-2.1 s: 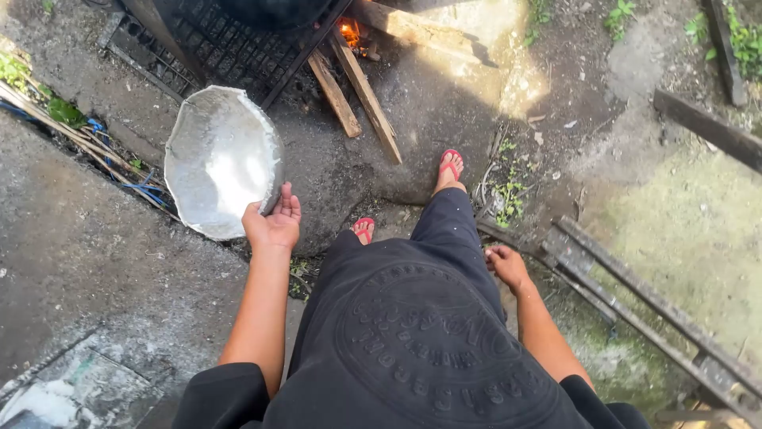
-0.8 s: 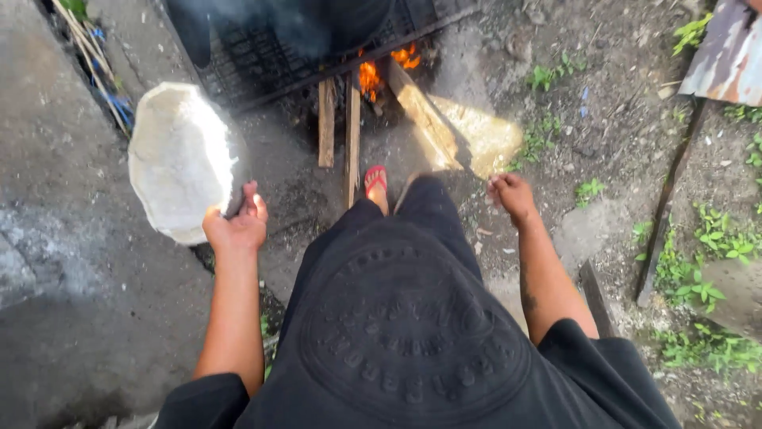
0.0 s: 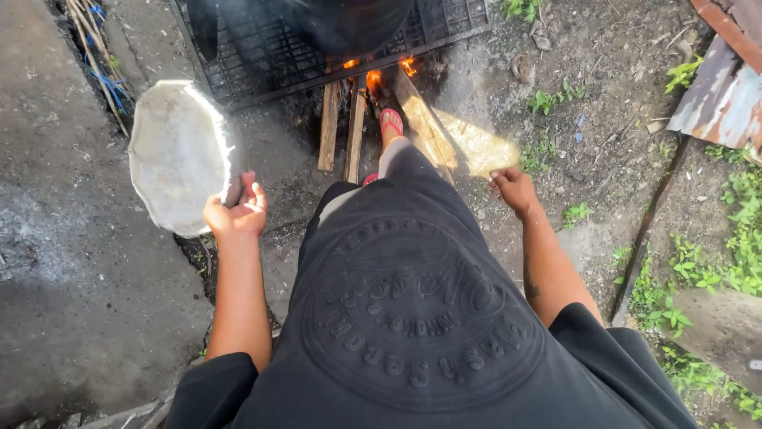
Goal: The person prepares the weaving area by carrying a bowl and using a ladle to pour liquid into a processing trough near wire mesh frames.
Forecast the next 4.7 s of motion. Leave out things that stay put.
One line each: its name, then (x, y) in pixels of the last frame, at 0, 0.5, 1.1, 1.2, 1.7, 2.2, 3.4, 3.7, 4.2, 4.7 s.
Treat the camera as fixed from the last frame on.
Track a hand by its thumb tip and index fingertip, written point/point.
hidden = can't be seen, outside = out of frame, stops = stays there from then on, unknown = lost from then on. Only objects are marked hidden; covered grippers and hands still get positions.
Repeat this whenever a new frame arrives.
white-crusted metal bowl: (183, 158) (194, 140) (180, 155) (175, 157) (192, 153) (219, 205) (269, 351) (230, 328) (196, 302) (203, 319)
left hand: (223, 196)/(237, 184) (231, 182)/(247, 175) (224, 193)/(239, 180) (220, 194)/(234, 181) (232, 192)/(245, 182) (268, 235)/(278, 225) (307, 354)/(313, 334) (268, 339)/(278, 321) (235, 321)/(247, 306) (242, 331)/(253, 316)
right hand: (492, 174)/(493, 176) (504, 182)/(503, 183) (501, 196)/(501, 199) (497, 190)/(497, 193) (504, 202)/(503, 204) (527, 195)/(526, 196) (494, 181)/(493, 180) (504, 215)/(506, 214) (513, 265)/(515, 264) (502, 245)/(507, 241)

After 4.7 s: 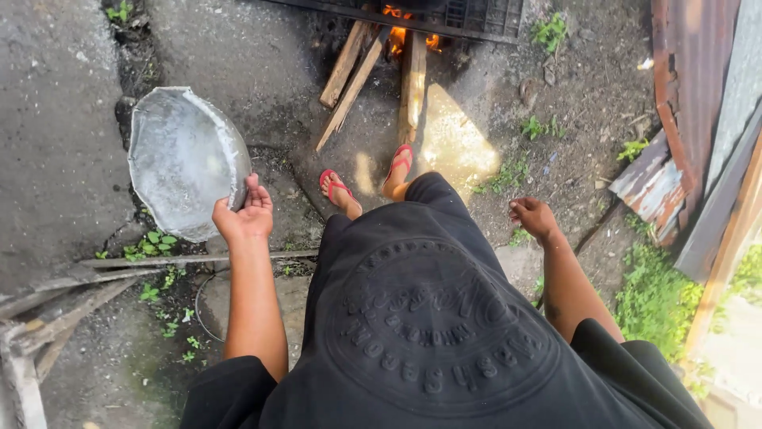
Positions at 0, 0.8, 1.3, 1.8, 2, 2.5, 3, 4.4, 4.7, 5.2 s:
white-crusted metal bowl: (188, 164) (135, 188) (99, 247) outside outside outside outside outside outside outside
left hand: (230, 196)/(244, 188) (194, 222)/(209, 209) (169, 256)/(180, 245) (27, 113)/(38, 99) outside outside outside outside outside outside
right hand: (511, 203)/(512, 204) (473, 198)/(474, 200) (391, 118)/(393, 124) outside outside outside outside outside outside outside

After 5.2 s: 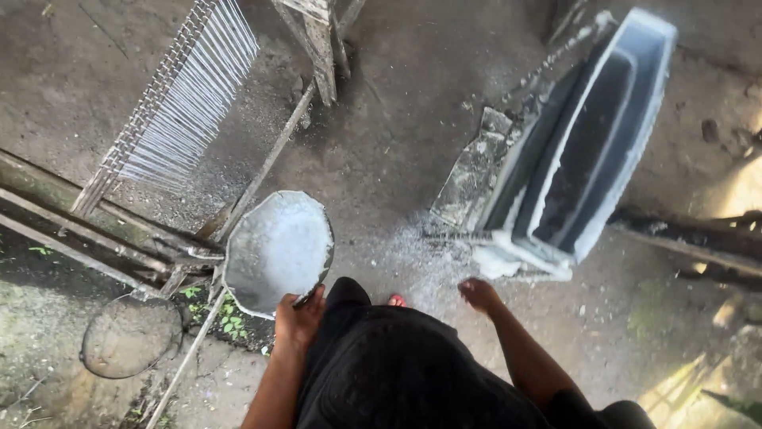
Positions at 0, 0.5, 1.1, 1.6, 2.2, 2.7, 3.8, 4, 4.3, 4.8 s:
white-crusted metal bowl: (279, 254) (297, 120) outside outside outside outside outside outside outside outside
left hand: (300, 295)/(308, 292) (310, 152)/(314, 159) (388, 10)/(385, 26) outside outside outside outside outside outside outside
right hand: (461, 288)/(462, 286) (452, 203)/(454, 206) (473, 108)/(475, 117) outside outside outside outside outside outside outside

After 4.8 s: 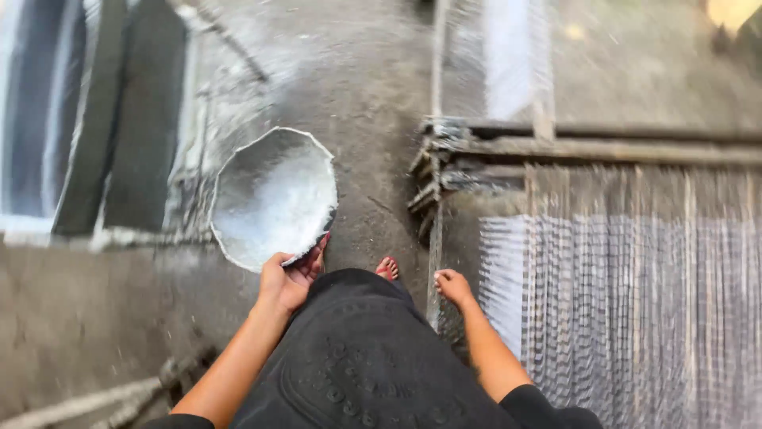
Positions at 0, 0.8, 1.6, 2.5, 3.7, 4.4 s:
white-crusted metal bowl: (274, 199) (152, 294) (149, 298) (154, 297) (129, 342) outside
left hand: (295, 254)/(307, 248) (196, 328)/(211, 317) (190, 332)/(205, 322) (201, 324)/(216, 311) (178, 366)/(193, 345) outside
right hand: (435, 277)/(433, 275) (360, 291)/(363, 288) (349, 288)/(354, 284) (356, 263)/(359, 260) (338, 262)/(342, 264) (208, 297)/(218, 295)

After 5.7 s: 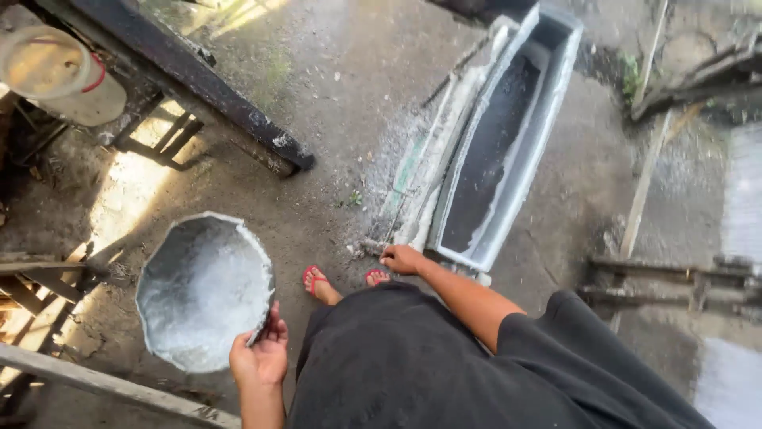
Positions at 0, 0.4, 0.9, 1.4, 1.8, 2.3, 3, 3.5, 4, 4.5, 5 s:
white-crusted metal bowl: (205, 292) (202, 218) (334, 226) (451, 199) (454, 166) (435, 199) (507, 249) (546, 187) (520, 187) (535, 189) (574, 176)
left hand: (253, 333)/(265, 313) (234, 273)/(248, 266) (353, 282)/(364, 269) (450, 263)/(460, 252) (462, 232)/(469, 223) (473, 239)/(464, 224) (555, 270)/(534, 255) (589, 207)/(562, 198) (577, 199)/(542, 204) (586, 197)/(556, 199) (624, 182)/(590, 184)
right hand: (381, 260)/(381, 261) (409, 289)/(410, 289) (493, 323)/(488, 318) (547, 371)/(540, 370) (562, 319)/(556, 319) (576, 200)/(567, 203) (606, 147)/(605, 154) (580, 70)/(571, 77) (555, 57)/(550, 65) (551, 67)/(547, 67) (556, 62)/(548, 64)

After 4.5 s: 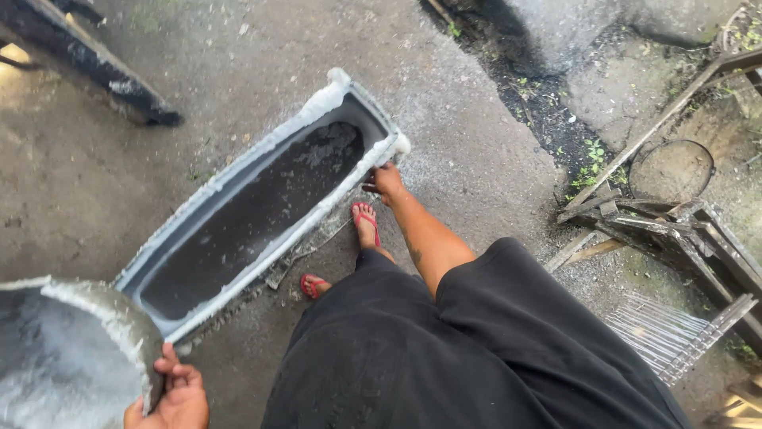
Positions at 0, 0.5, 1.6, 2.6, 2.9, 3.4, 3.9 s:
white-crusted metal bowl: (67, 365) (81, 384) (87, 411) (106, 404) (100, 405) (98, 415) (108, 403)
left hand: (140, 394)/(161, 360) (159, 409)/(173, 375) outside/(180, 396) (178, 424)/(189, 391) (176, 427)/(187, 393) outside/(185, 401) (179, 424)/(189, 391)
right hand: (372, 167)/(370, 164) (373, 165)/(371, 161) (370, 174)/(370, 170) (390, 178)/(382, 169) (377, 166)/(379, 169) (381, 162)/(383, 170) (384, 174)/(375, 184)

